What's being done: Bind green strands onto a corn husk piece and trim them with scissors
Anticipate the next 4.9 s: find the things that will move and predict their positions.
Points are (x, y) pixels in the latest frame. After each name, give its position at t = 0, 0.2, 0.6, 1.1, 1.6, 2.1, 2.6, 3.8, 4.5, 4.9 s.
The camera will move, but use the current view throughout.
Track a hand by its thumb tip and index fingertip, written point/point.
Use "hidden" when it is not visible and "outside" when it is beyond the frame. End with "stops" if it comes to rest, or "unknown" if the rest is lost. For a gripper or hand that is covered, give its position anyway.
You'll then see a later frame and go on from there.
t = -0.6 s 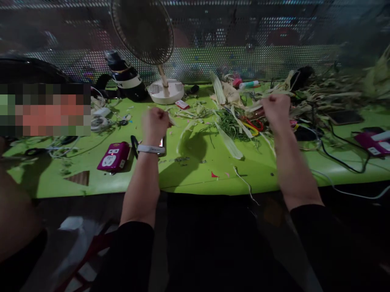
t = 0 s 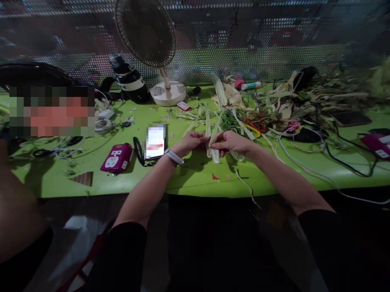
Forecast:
pale corn husk piece with split ends: (214, 141) (213, 140) (212, 139) (224, 128) (233, 125) (223, 149) (225, 148) (210, 151) stops
pale green corn husk strip: (235, 154) (235, 154) (235, 154) (235, 154) (235, 154) (235, 154) hidden (224, 121) (224, 138) (226, 147)
left hand: (214, 138)/(209, 142) (215, 137)/(211, 143) (214, 134)/(214, 142) (215, 150)/(220, 147) (204, 120)/(203, 122) (205, 121)/(203, 125) (212, 127)/(209, 125) (213, 133)/(212, 132) (216, 132)/(215, 132) (216, 133)/(214, 135)
right hand: (208, 149)/(212, 147) (207, 144)/(214, 139) (206, 140)/(217, 134) (210, 138)/(216, 135) (220, 121)/(225, 124) (221, 136)/(214, 132) (210, 136)/(216, 138) (225, 123)/(228, 125) (217, 126)/(219, 127) (216, 126)/(219, 126)

